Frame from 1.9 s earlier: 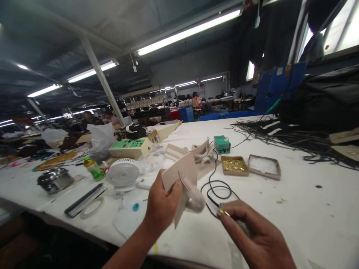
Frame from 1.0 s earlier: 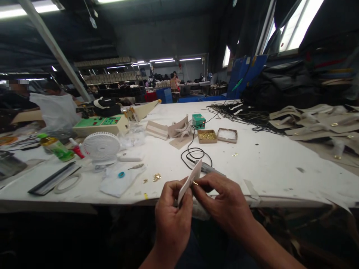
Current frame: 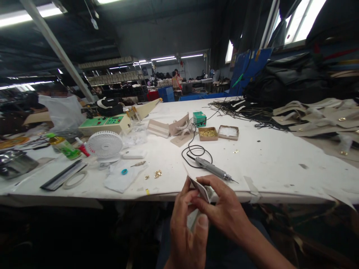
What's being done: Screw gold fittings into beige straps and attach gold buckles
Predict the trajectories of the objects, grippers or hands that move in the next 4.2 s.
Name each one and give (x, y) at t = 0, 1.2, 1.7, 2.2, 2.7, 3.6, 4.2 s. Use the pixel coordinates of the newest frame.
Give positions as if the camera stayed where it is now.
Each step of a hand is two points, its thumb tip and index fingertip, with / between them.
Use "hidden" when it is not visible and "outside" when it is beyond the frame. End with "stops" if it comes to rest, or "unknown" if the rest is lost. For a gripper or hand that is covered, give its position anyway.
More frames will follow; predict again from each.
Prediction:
beige strap panel with handle: (197, 196) (206, 211) (204, 206) (202, 205) (202, 198) (205, 188) (204, 189)
left hand: (199, 213)/(196, 193) (198, 183)/(197, 176) (196, 181)/(196, 170) (198, 181)/(200, 177) stops
right hand: (196, 199)/(194, 183) (202, 182)/(205, 183) (202, 181)/(205, 182) (203, 178)/(203, 177) (256, 153)/(256, 153) (241, 148)/(240, 149) (235, 150)/(236, 152)

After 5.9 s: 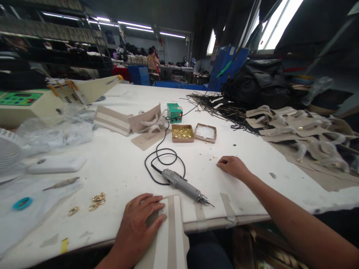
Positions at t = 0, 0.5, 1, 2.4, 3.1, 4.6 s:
beige strap panel with handle: (168, 238) outside outside outside outside outside
gray corded electric screwdriver: (183, 186) (183, 186) (183, 186) (184, 185) (187, 176) hidden
left hand: (162, 214)/(164, 205) (165, 220)/(165, 210) (168, 220)/(166, 211) (166, 223)/(167, 210) stops
right hand: (219, 164)/(219, 165) (222, 163)/(223, 165) (165, 216)/(169, 224) (181, 197)/(184, 186) (152, 196)/(165, 199) unknown

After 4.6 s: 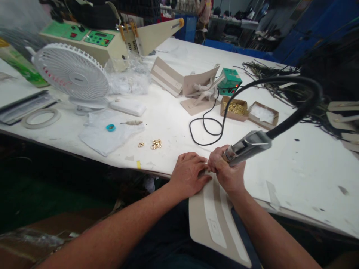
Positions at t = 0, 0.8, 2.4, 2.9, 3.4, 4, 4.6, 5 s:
beige strap panel with handle: (215, 218) (215, 200) hidden hidden hidden (191, 228) (205, 238) (214, 241)
gray corded electric screwdriver: hidden (230, 152) (236, 160) stops
gold oval buckle fitting: hidden hidden hidden hidden hidden (200, 232) (221, 241) (227, 244)

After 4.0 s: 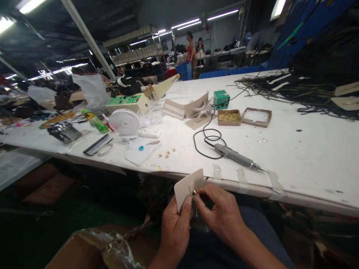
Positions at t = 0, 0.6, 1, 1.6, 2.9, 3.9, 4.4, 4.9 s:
beige strap panel with handle: (190, 191) (197, 194) (202, 194) (204, 190) (217, 200) (217, 200) (218, 197) (214, 191)
gold oval buckle fitting: (195, 193) (205, 192) (207, 192) (208, 186) hidden hidden hidden hidden
small gold screw: hidden hidden hidden hidden (217, 215) (219, 213) (220, 209) (213, 204)
left hand: (191, 197)/(192, 193) (197, 205)/(199, 197) (200, 206)/(204, 194) (203, 205)/(208, 186) (213, 170)/(213, 166) (210, 170)/(208, 163) (210, 168)/(207, 155) (213, 165)/(215, 164)
right hand: (196, 195)/(195, 198) (206, 196)/(202, 197) (211, 196)/(206, 198) (210, 189)/(208, 193) (217, 165)/(220, 171) (216, 167)/(220, 170) (217, 167)/(219, 169) (215, 164)/(217, 163)

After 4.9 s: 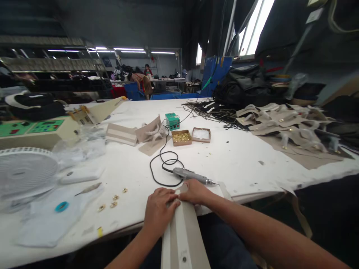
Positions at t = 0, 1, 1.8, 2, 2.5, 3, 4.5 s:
beige strap panel with handle: (183, 235) (185, 237) (187, 243) stops
gray corded electric screwdriver: (191, 176) (191, 176) (191, 176) (191, 176) (191, 176) (191, 176) (186, 167)
small gold screw: hidden (213, 155) (188, 187) (177, 201) hidden hidden (178, 200)
left hand: (177, 200)/(179, 197) (179, 205)/(179, 198) stops
right hand: (179, 198)/(181, 194) (214, 155)/(215, 156) (195, 176)/(198, 178) (179, 200)/(181, 206) (178, 200)/(180, 203) (178, 199)/(183, 202) (175, 174)/(180, 173)

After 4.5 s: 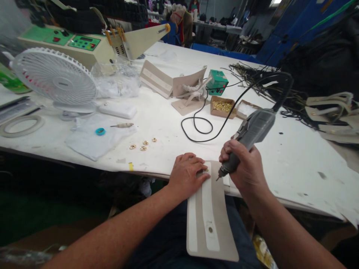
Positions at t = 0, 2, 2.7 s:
gray corded electric screwdriver: (247, 140) hidden (234, 147)

